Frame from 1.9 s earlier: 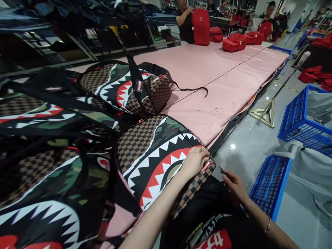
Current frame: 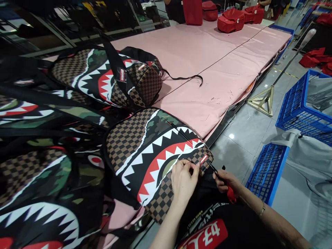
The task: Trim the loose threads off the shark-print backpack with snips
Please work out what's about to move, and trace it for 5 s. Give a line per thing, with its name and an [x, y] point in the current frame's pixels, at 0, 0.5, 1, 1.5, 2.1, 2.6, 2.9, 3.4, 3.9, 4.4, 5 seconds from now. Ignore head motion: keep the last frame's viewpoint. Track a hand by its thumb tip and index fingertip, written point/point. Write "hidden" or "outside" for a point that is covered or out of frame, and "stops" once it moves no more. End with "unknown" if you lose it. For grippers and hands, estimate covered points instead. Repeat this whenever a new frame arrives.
thread snips with red cloth: [218, 176] [209, 179] [206, 175] [217, 152] [212, 152] [206, 158] [205, 159] [204, 159] [214, 147] stops
left hand: [197, 164]/[195, 170] [194, 167]/[196, 172] [193, 170]/[195, 175] [210, 193]/[216, 192] [207, 194]/[211, 197] [208, 194]/[212, 197] [208, 195]/[212, 198] [208, 195]/[213, 197] [205, 192]/[210, 192] [194, 172]/[195, 171] [188, 178]/[190, 177]
right hand: [218, 172]/[215, 179] [208, 174]/[206, 183] [208, 171]/[206, 179] [218, 152]/[215, 151] [213, 153]/[211, 153] [208, 157]/[205, 159] [207, 158]/[205, 160] [208, 157]/[204, 159] [214, 149]/[213, 150] stops

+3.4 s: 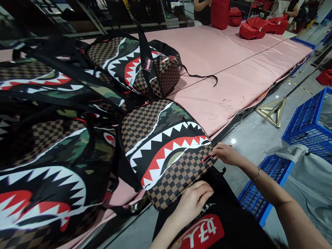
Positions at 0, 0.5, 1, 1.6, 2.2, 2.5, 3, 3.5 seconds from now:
shark-print checkered backpack: [166, 151] [166, 150] [166, 151] [165, 150] [165, 150] [165, 150] [164, 156] [163, 158]
thread snips with red cloth: [211, 156] [221, 147] [220, 145] [219, 145] [211, 152] [212, 149] [221, 148] [213, 149]
left hand: [211, 191]/[215, 195] [208, 188]/[213, 189] [199, 167]/[200, 166] [193, 171]/[195, 170] [192, 173]/[194, 172] [189, 175]/[191, 174] [189, 183]/[189, 173] [173, 192]/[182, 175]
right hand: [215, 155]/[210, 156] [220, 149]/[220, 149] [220, 149]/[218, 149] [219, 148]/[217, 149] [211, 153]/[209, 155] [212, 152]/[209, 153] [217, 144]/[216, 143] [205, 143]/[207, 148]

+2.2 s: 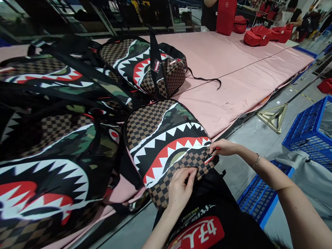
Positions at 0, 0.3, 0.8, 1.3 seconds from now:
shark-print checkered backpack: [170, 149] [169, 149] [168, 155] [167, 157]
thread snips with red cloth: [214, 153] [215, 150] [223, 150] [215, 151]
left hand: [195, 173]/[196, 172] [192, 175]/[193, 174] [191, 183]/[192, 173] [174, 191]/[184, 175]
right hand: [214, 155]/[212, 156] [214, 154]/[212, 154] [220, 146]/[218, 145] [208, 145]/[209, 149]

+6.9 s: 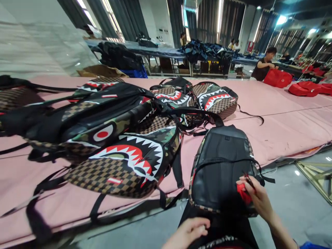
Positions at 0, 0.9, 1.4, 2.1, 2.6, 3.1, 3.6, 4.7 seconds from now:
thread snips with red cloth: [249, 185] [267, 191] [262, 189] [276, 205] [274, 205] [252, 186] [211, 159] [205, 158]
left hand: [205, 224]/[207, 222] [190, 181]/[190, 180] unknown
right hand: [246, 184]/[240, 181] [261, 191]/[262, 191] [256, 189]/[258, 188] [269, 199]/[267, 203] [268, 201]/[267, 204] [249, 181]/[243, 177] [213, 161]/[213, 160] [207, 158]/[207, 157]

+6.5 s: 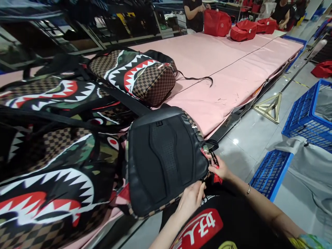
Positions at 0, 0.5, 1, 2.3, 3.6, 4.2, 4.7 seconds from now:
shark-print checkered backpack: [166, 159] [170, 156] [169, 154] [179, 144] [172, 144] [172, 156] [169, 147]
thread snips with red cloth: [215, 161] [214, 159] [204, 148] [213, 164] [209, 159] [221, 146] [197, 119]
left hand: [204, 184]/[205, 191] [211, 176]/[211, 183] [211, 178]/[209, 172] [194, 154]/[184, 141] [198, 160]/[203, 156] [161, 139]/[164, 137] [179, 109]/[178, 108]
right hand: [208, 166]/[206, 155] [211, 162]/[207, 155] [199, 154]/[202, 146] [202, 169]/[208, 152] [204, 163]/[202, 156] [215, 142]/[213, 149] [195, 117]/[194, 118]

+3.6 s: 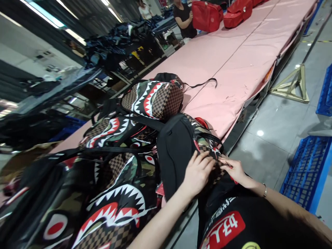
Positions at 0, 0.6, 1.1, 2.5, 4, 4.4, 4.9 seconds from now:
shark-print checkered backpack: [187, 156] [192, 164] [189, 156] [183, 151] [147, 195] [161, 193] [168, 190]
thread snips with red cloth: [225, 162] [233, 148] [207, 125] hidden [181, 181] [175, 192] [174, 188]
left hand: [212, 167]/[217, 162] [180, 151]/[181, 148] [189, 119]/[188, 118] [174, 129]/[176, 129] [143, 214]/[152, 207] [150, 171]/[155, 170] [156, 164]/[159, 164]
right hand: [221, 167]/[218, 160] [226, 145]/[227, 151] [204, 124]/[204, 124] unknown

